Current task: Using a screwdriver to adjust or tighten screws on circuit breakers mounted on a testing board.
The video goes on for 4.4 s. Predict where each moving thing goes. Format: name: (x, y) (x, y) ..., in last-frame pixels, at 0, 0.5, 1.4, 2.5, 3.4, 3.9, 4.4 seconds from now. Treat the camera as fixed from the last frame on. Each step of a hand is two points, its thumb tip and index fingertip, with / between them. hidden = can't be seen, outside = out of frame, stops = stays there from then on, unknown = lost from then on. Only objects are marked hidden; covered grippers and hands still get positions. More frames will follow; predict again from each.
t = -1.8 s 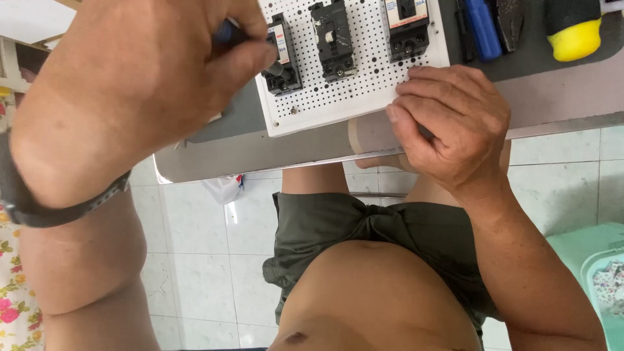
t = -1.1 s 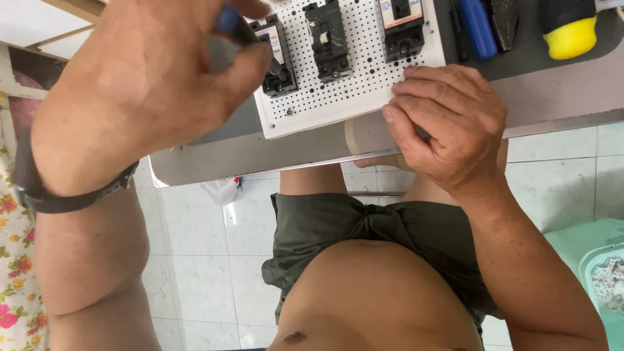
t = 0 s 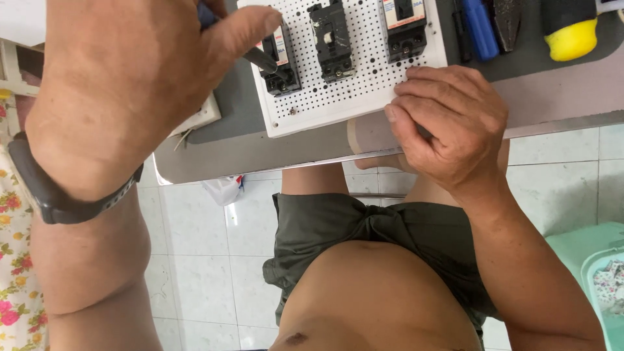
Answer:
black precision screwdriver with blue cap: (245, 46) (244, 44) (252, 34) (253, 53) (237, 35) (239, 56) (246, 46)

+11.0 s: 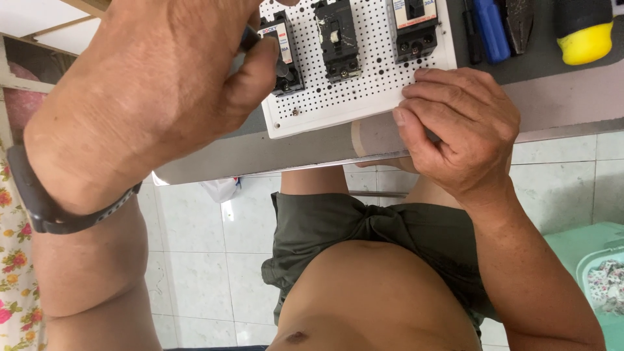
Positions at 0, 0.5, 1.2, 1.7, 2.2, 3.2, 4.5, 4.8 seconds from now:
black precision screwdriver with blue cap: (255, 45) (252, 47) (247, 49) (204, 52) (217, 65) (243, 93) (247, 91) (242, 101)

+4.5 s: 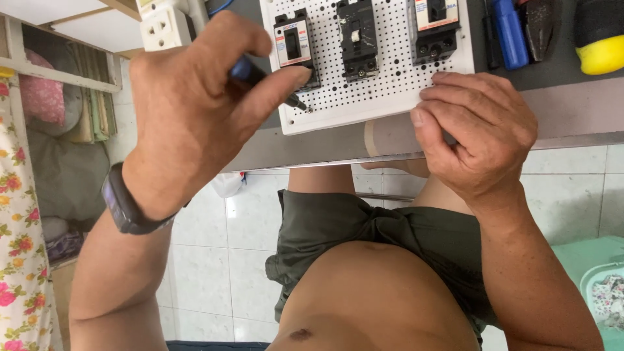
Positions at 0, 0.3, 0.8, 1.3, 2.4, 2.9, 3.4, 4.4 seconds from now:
black precision screwdriver with blue cap: (265, 86) (260, 95) (245, 87) (256, 94) (269, 84) (266, 101) (273, 86) (255, 85)
left hand: (304, 73)/(261, 57) (290, 83)/(273, 48) (250, 58)/(229, 60) (254, 71)/(238, 76) (259, 77)/(262, 67) (266, 98)/(282, 76) (286, 84)/(289, 42) (273, 75)/(262, 40)
right hand: (419, 96)/(421, 112) (420, 96)/(421, 110) (419, 98)/(420, 111) (420, 97)/(421, 110) (420, 98)/(423, 111) (420, 96)/(422, 111) (421, 98)/(423, 114) (319, 105)/(332, 130)

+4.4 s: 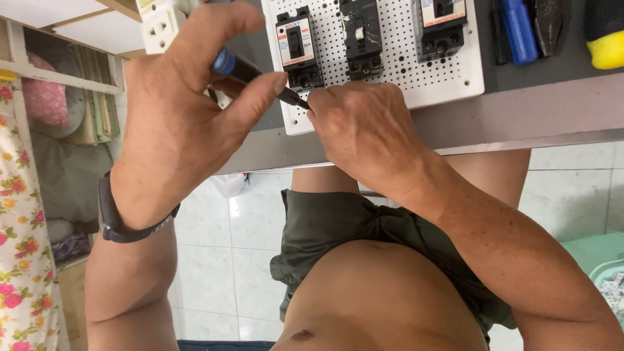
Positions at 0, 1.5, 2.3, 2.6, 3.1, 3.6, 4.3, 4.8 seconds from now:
black precision screwdriver with blue cap: (259, 81) (78, 94) (223, 63) (225, 60) (236, 47) (248, 51) stops
small metal screw: hidden (213, 81) (290, 80) (291, 78) hidden hidden hidden hidden
left hand: (277, 70)/(267, 34) (98, 71)/outside (232, 52)/(207, 30) (234, 52)/(213, 24) (269, 30)/(209, 41) (252, 64)/(254, 39) (263, 20)/(227, 32) (262, 18)/(229, 26)
right hand: (324, 101)/(337, 126) (316, 66)/(293, 72) (425, 86)/(415, 90) (428, 87)/(416, 92) (421, 86)/(432, 116) (424, 87)/(449, 140) (431, 91)/(453, 104) (406, 124)/(428, 83)

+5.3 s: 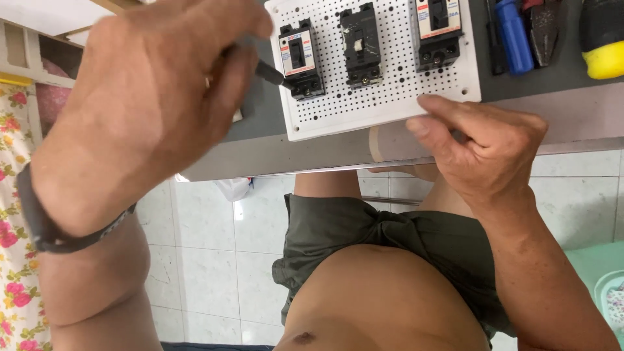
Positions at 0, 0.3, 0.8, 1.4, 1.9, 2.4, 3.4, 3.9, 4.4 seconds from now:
black precision screwdriver with blue cap: (253, 66) (254, 67) (248, 61) (249, 65) (245, 62) (249, 61) (248, 61) (256, 67) (247, 55)
left hand: (231, 48)/(248, 39) (235, 42)/(239, 53) (268, 28)/(237, 41) (241, 53)/(243, 58) (251, 47)/(230, 59) (249, 50)/(245, 19) (258, 76)/(266, 25) (253, 68)/(274, 38) (271, 43)/(238, 23)
right hand: (413, 120)/(427, 107) (449, 94)/(430, 94) (450, 95)/(431, 100) (444, 95)/(429, 96) stops

